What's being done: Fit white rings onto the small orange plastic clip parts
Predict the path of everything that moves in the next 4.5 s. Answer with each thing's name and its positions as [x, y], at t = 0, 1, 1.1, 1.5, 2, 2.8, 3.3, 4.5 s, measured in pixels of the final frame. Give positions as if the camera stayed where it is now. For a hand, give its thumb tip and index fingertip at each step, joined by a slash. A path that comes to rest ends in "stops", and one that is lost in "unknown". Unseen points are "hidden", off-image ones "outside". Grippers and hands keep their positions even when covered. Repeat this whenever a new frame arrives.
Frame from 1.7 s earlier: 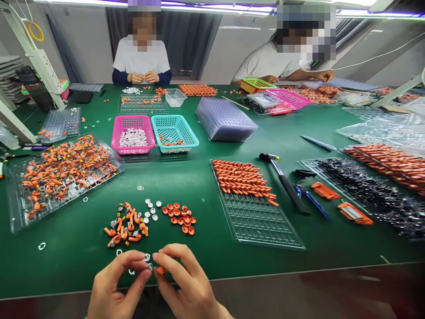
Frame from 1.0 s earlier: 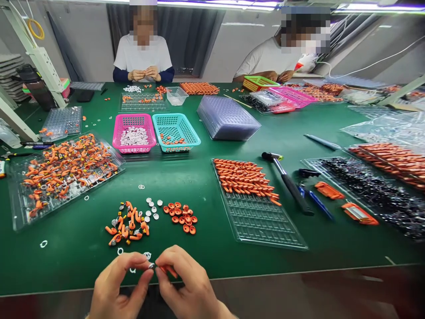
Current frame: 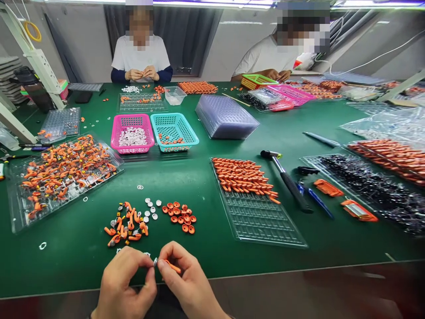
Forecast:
orange plastic clip part: [170, 266] [174, 265] [175, 266] [182, 260] [184, 269] [176, 274] [176, 275] [167, 270]
small white ring cap: [147, 214] [149, 215] [149, 215] [150, 215] [153, 232] [160, 272] [161, 275] [165, 257]
left hand: [148, 267]/[153, 272] [144, 214]/[147, 217] [147, 211]/[149, 215] [148, 216]/[154, 218] [164, 259]/[164, 256] [166, 279]/[166, 271] [164, 284]/[160, 260] [157, 266]/[156, 256]
right hand: [155, 259]/[162, 268] [171, 258]/[174, 263] [170, 258]/[173, 264] [168, 256]/[173, 264] [171, 264]/[173, 273] [164, 273]/[171, 281] [162, 274]/[169, 281] [170, 277]/[167, 265]

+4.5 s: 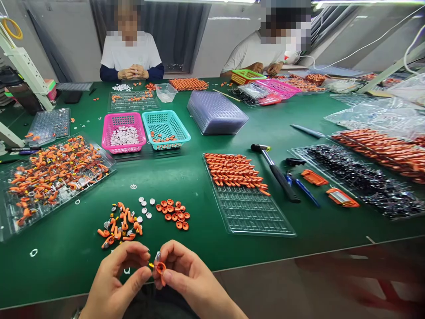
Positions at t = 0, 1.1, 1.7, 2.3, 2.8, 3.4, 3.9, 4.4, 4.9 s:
orange plastic clip part: [160, 270] [191, 259] [196, 249] [193, 254] [180, 270] [175, 272] [172, 268] [178, 282] [160, 278]
small white ring cap: [157, 257] [177, 252] [181, 245] [177, 250] [163, 266] [160, 267] hidden hidden hidden
round orange cap: [168, 216] [168, 216] [165, 216] [164, 234] [160, 268] [157, 269] [159, 278] [159, 276] [158, 274]
left hand: [151, 267]/[150, 257] [168, 248]/[172, 250] [163, 219]/[166, 222] [162, 234]/[166, 237] [158, 272]/[163, 265] [155, 271]/[159, 268] [154, 283]/[160, 279] [159, 288]/[165, 283] [155, 279]/[156, 270]
right hand: [163, 277]/[161, 265] [185, 253]/[184, 265] [186, 243]/[186, 252] [183, 249]/[184, 259] [170, 265]/[170, 275] [167, 269]/[168, 279] [161, 278]/[161, 270] [156, 288]/[165, 286] [162, 278]/[155, 279]

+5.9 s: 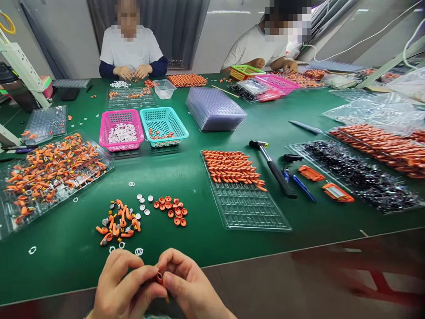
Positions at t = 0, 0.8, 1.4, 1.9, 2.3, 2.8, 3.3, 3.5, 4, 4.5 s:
orange plastic clip part: [162, 284] [162, 286] [159, 272] [158, 271] [159, 265] [162, 268] [160, 276] [161, 277] [158, 275] [158, 269]
round orange cap: [159, 276] [156, 269] [154, 263] [168, 267] [166, 262] [167, 269] hidden hidden hidden hidden
left hand: [160, 284]/[156, 271] [159, 282]/[169, 278] [152, 267]/[157, 253] [156, 266]/[152, 271] unknown
right hand: [165, 278]/[161, 272] [161, 285]/[162, 268] [163, 281]/[156, 266] [160, 279]/[163, 266] [157, 279]/[163, 265] [155, 278]/[161, 271] [158, 274]/[160, 274] [164, 273]/[160, 278] [159, 285]/[158, 276] [162, 277]/[159, 269]

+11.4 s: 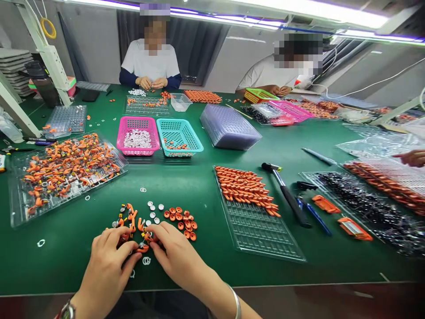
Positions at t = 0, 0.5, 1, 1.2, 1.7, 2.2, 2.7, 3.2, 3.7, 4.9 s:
orange plastic clip part: [149, 237] [164, 244] [177, 261] [175, 269] [173, 271] [181, 270] [174, 269] [177, 283] [198, 268] [178, 281]
small white ring cap: [157, 221] [157, 221] [157, 221] [157, 221] [157, 221] [157, 221] [157, 221] [157, 221] [154, 214] [162, 280]
orange clip part with yellow tab: [143, 234] [154, 238] stops
left hand: [134, 248]/[137, 247] [140, 248]/[149, 245] [160, 264]/[167, 252] [162, 270]/[164, 267] [154, 273]/[161, 270] [157, 271]/[161, 268] [154, 273]/[162, 271] [144, 246]/[148, 246] [155, 215]/[157, 219] [162, 283]/[169, 279]
right hand: [155, 241]/[144, 235] [171, 251]/[161, 247] [179, 266]/[176, 263] [168, 278]/[172, 271] [175, 270]/[166, 274] [168, 267]/[174, 275] [166, 265]/[171, 274] [175, 276]/[177, 281] [186, 263]/[189, 273] [165, 281]/[171, 286]

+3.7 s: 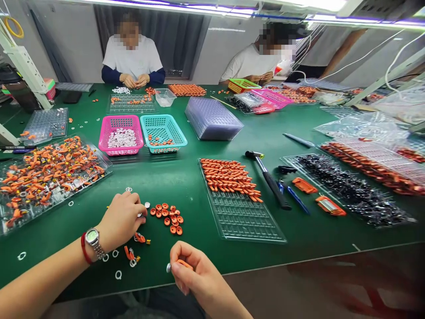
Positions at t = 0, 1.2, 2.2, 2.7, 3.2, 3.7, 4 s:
orange plastic clip part: [182, 264] [164, 279] [152, 286] [154, 283] [159, 278] [198, 255] [201, 255]
small white ring cap: [140, 215] [147, 280] [140, 284] [145, 268] [151, 278] [191, 251] [189, 249]
left hand: [143, 216]/[145, 219] [148, 284]/[153, 279] [135, 289]/[141, 283] [145, 278]/[146, 266] [147, 279]/[153, 277] [172, 236]/[174, 235] [171, 233]/[173, 238]
right hand: [169, 261]/[175, 270] [151, 281]/[157, 286] [148, 297]/[144, 287] [157, 285]/[151, 275] [151, 279]/[156, 281] [194, 251]/[191, 260] [193, 248]/[193, 259]

